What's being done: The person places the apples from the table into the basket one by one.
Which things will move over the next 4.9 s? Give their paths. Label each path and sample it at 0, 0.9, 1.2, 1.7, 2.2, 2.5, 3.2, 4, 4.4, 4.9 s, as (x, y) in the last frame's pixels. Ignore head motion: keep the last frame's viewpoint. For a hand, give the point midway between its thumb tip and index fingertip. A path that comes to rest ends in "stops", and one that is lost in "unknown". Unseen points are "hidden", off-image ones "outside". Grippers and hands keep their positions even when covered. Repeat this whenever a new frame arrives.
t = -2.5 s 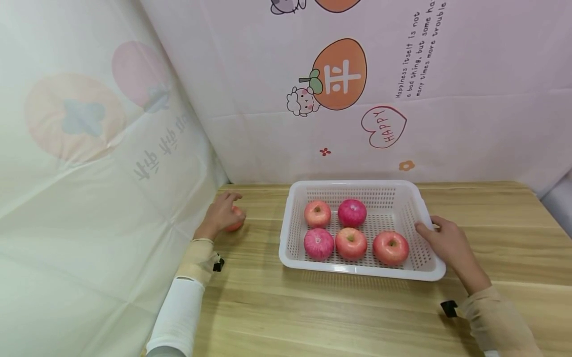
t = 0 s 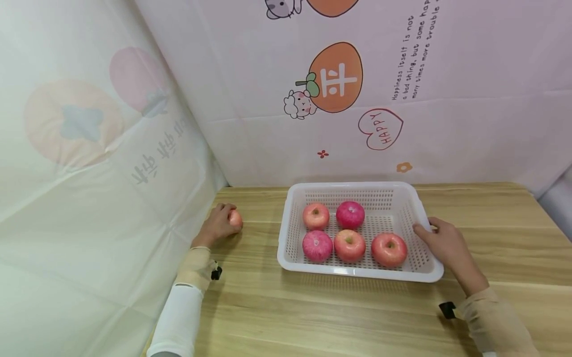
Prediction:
light red apple: (230, 221) (228, 218) (228, 217) (231, 215) (234, 212) (236, 210) (241, 207) (244, 203) (249, 201) (253, 198)
left hand: (242, 216) (242, 213) (243, 213) (244, 209) (248, 207) (249, 206) (254, 202) (258, 201) (263, 199) (267, 197)

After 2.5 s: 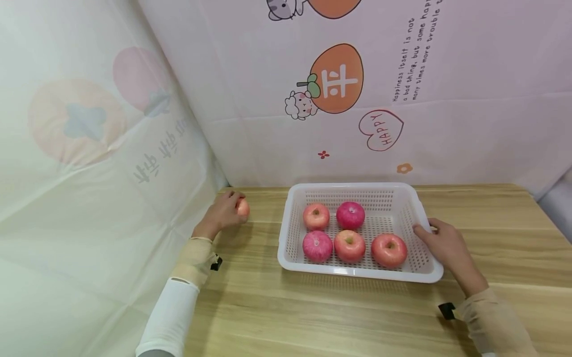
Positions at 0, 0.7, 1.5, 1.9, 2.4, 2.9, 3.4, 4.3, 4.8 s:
light red apple: (237, 210) (242, 206) (245, 203) (250, 200) (254, 198) (261, 197) (269, 195) (282, 192) (291, 189)
left hand: (250, 206) (255, 202) (258, 201) (264, 199) (268, 197) (275, 197) (283, 196) (296, 193) (305, 190)

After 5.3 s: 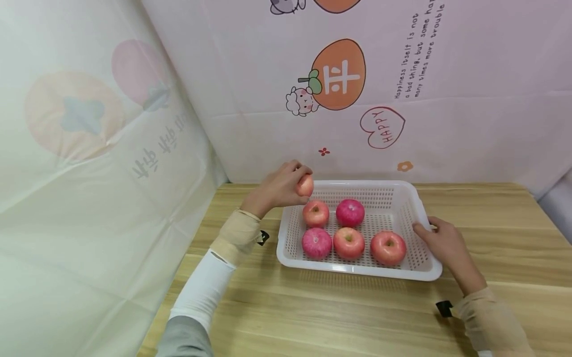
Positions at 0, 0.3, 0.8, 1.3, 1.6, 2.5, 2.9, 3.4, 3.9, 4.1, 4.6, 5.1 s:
light red apple: (300, 184) (307, 184) (318, 184) (330, 184) (336, 184) (354, 187) (363, 188) (373, 192) (380, 193) (382, 194) (387, 196) (391, 200)
left hand: (316, 187) (321, 186) (333, 187) (345, 186) (350, 186) (369, 189) (377, 191) (388, 194) (394, 195) (395, 196) (400, 197) (405, 202)

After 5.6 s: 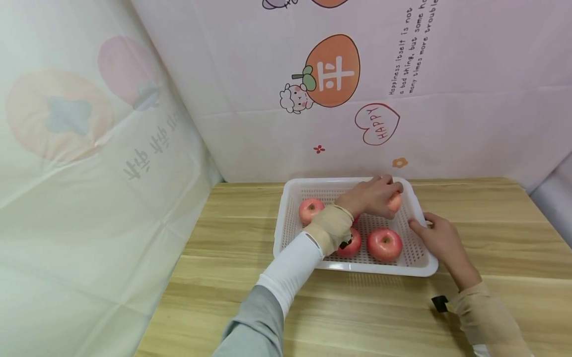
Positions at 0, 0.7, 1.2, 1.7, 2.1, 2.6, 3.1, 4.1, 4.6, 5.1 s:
light red apple: (388, 200) (387, 205) (386, 208) (386, 212) (385, 214) stops
left hand: (402, 203) (401, 208) (399, 211) (400, 213) (400, 215) (399, 216) (400, 216) (398, 210) (389, 204) (379, 204)

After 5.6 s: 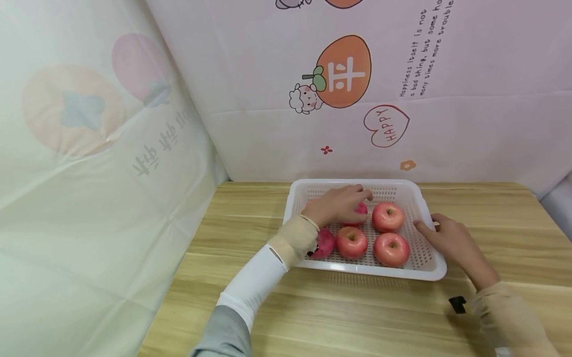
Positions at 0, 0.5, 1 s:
left hand: (374, 208) (362, 210) (350, 212)

